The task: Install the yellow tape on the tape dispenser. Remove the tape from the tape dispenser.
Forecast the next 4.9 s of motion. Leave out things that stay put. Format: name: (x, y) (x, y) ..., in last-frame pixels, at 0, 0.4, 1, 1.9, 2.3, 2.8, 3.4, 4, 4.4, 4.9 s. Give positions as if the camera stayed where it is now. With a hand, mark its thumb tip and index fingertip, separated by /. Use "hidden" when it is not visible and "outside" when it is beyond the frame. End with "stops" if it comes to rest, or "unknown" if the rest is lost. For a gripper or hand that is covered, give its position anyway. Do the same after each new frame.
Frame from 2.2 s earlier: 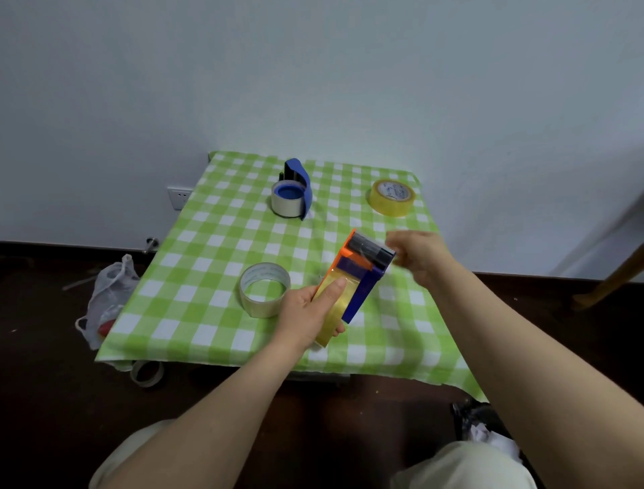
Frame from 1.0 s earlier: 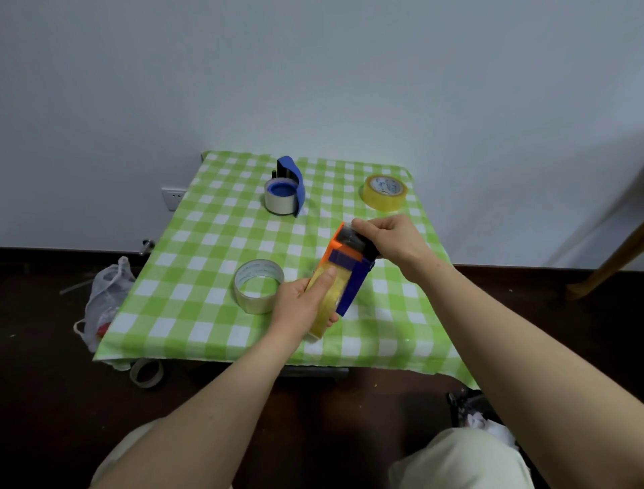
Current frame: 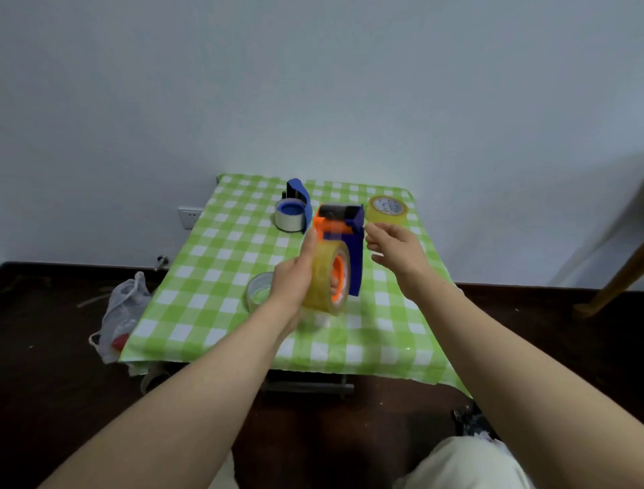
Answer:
orange and navy tape dispenser with yellow tape: (334, 259) (277, 230) (283, 217) (240, 226) (238, 229) stops
blue tape dispenser: (298, 203) (298, 203) (298, 203) (298, 203) (298, 203) (298, 203) (305, 203) (360, 243) (356, 276) (364, 279)
thin whitish tape roll: (290, 215) (290, 215) (290, 215) (290, 215) (290, 215) (290, 215) (298, 214) (355, 261) (353, 298) (351, 300)
left hand: (319, 225)/(334, 267) (295, 240)/(294, 232) (274, 223)/(277, 234) (198, 233)/(198, 238) (214, 222)/(217, 224) (271, 205)/(280, 206) (277, 201)/(283, 203) (317, 267)/(319, 267) (352, 285)/(343, 294) (340, 295)/(340, 291)
right hand: (367, 224)/(370, 226) (315, 238)/(312, 240) (279, 254)/(279, 243) (247, 240)/(243, 241) (244, 224)/(239, 218) (303, 206)/(311, 205) (313, 212)/(313, 212) (376, 259)/(375, 259) (369, 294)/(374, 293) (382, 263)/(389, 290)

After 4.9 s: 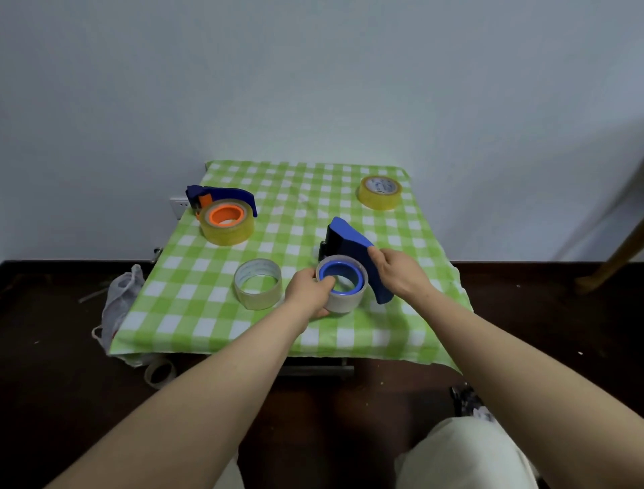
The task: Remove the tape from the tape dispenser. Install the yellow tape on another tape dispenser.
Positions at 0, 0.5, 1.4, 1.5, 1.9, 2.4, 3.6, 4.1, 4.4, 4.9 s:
blue tape dispenser: (352, 261) (344, 271) (339, 277) stops
thin whitish tape roll: (340, 283) (334, 292) (330, 281) (330, 274) (296, 232) (255, 242) stops
thin pale yellowish tape roll: (259, 283) (259, 283) (259, 283) (259, 283) (259, 281) (201, 256) stops
yellow tape roll: (379, 192) (379, 192) (379, 192) (379, 192) (379, 192) (379, 192) (379, 192) (379, 193) (368, 179) (325, 198)
left hand: (328, 278)/(328, 275) (324, 284)/(307, 284) (299, 273)/(309, 282) (293, 268)/(308, 273) (254, 294)/(270, 287) (197, 268)/(209, 261) (334, 200)/(339, 190) (323, 197)/(330, 192) (317, 193)/(322, 187) (296, 184)/(309, 194)
right hand: (371, 244)/(379, 272) (363, 251)/(371, 257) (339, 294)/(332, 287) (341, 290)/(336, 280) (303, 244)/(295, 238) (259, 248)/(253, 248) (387, 200)/(383, 192) (385, 196)/(378, 195) (378, 186)/(372, 178) (339, 224)/(336, 206)

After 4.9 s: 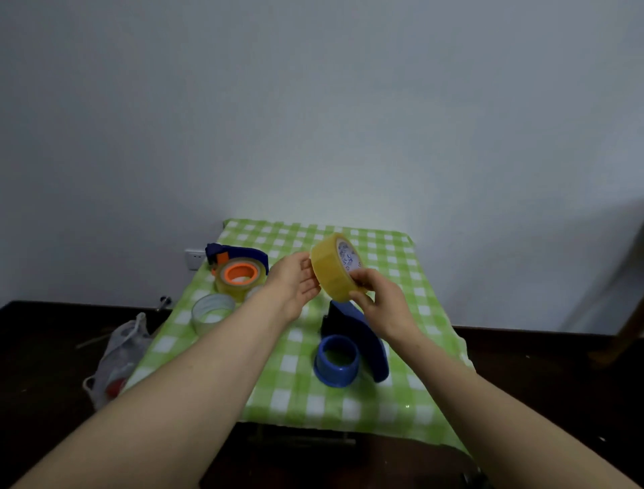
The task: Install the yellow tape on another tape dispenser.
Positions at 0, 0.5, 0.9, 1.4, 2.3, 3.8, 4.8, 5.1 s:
blue tape dispenser: (349, 345) (349, 345) (349, 345) (349, 345) (349, 345) (344, 341) (341, 359) (342, 360)
yellow tape roll: (337, 266) (316, 319) (320, 333) (318, 343) (338, 346) (342, 343) (342, 356) (336, 357)
left hand: (312, 255)/(323, 263) (318, 341)/(321, 315) (319, 341)/(330, 324) (316, 356)/(327, 336) (298, 352)/(302, 353) (333, 334)/(341, 335) (338, 342)/(341, 350) (333, 336)/(335, 347)
right hand: (351, 293)/(348, 276) (325, 326)/(327, 314) (328, 358)/(331, 342) (320, 343)/(320, 336) (327, 369)/(321, 346) (337, 335)/(361, 320) (355, 341)/(339, 344) (347, 347)/(338, 345)

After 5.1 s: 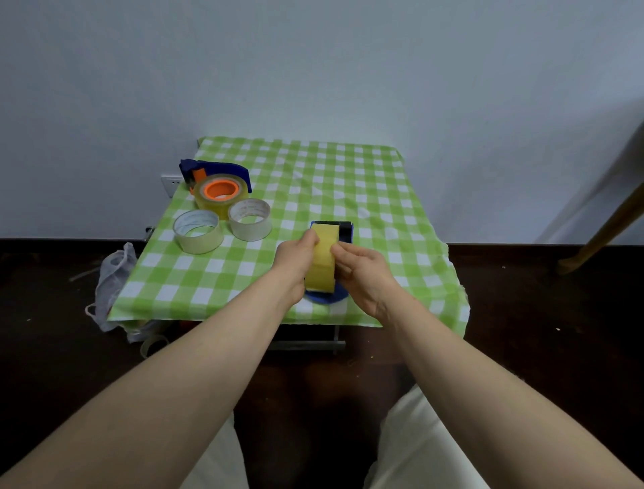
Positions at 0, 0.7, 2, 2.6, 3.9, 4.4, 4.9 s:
left hand: (318, 238)/(320, 247) (327, 252)/(330, 253) (321, 244)/(324, 249) (326, 241)/(327, 249) (325, 242)/(329, 250) (326, 263)/(340, 251) (331, 252)/(335, 251)
right hand: (333, 248)/(324, 248) (349, 238)/(336, 250) (330, 259)/(329, 256) (332, 251)/(334, 266) (336, 250)/(337, 268) (349, 250)/(339, 255) (344, 259)/(335, 262)

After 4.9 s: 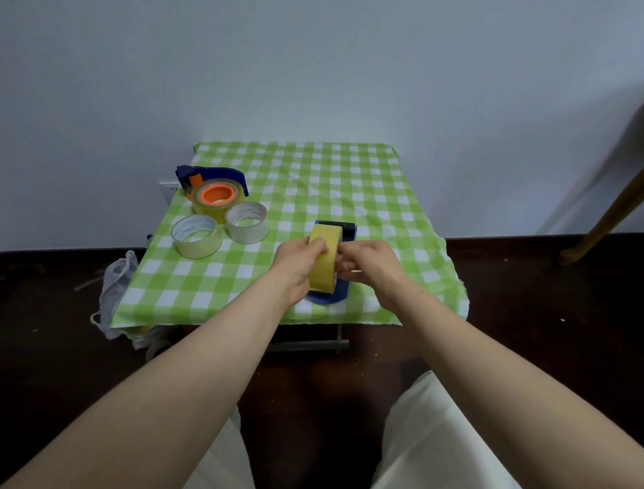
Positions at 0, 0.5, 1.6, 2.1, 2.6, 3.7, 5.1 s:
left hand: (327, 251)/(330, 250) (332, 248)/(335, 252) (327, 242)/(327, 252) (325, 244)/(329, 252) (325, 263)/(330, 257) (315, 257)/(330, 244) (320, 254)/(327, 247)
right hand: (340, 257)/(331, 261) (343, 241)/(339, 261) (327, 266)/(322, 262) (338, 243)/(334, 264) (342, 252)/(335, 264) (340, 246)/(331, 252) (338, 271)/(331, 252)

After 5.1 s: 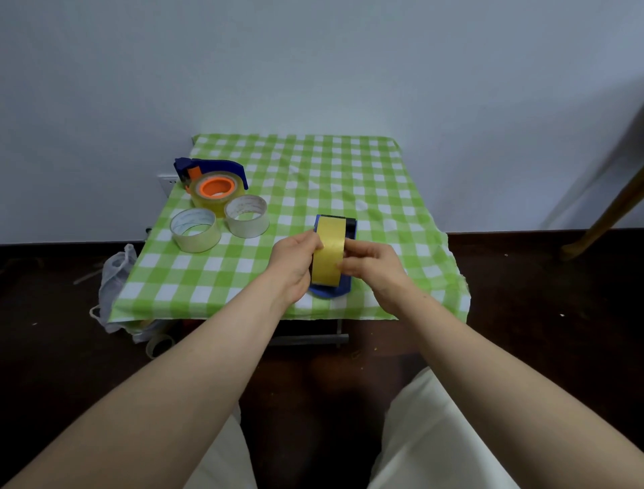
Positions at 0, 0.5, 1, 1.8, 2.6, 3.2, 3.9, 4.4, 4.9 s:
left hand: (321, 248)/(328, 241) (323, 257)/(338, 236) (328, 241)/(331, 241) (322, 238)/(319, 245) (318, 250)/(321, 245) (315, 246)/(314, 244) (319, 246)/(327, 241) (316, 241)/(312, 241) (324, 237)/(319, 239)
right hand: (339, 265)/(332, 246) (349, 230)/(341, 243) (336, 250)/(335, 251) (323, 272)/(339, 265) (328, 264)/(340, 258) (326, 260)/(337, 255) (325, 247)/(333, 248) (320, 260)/(335, 249) (322, 266)/(334, 256)

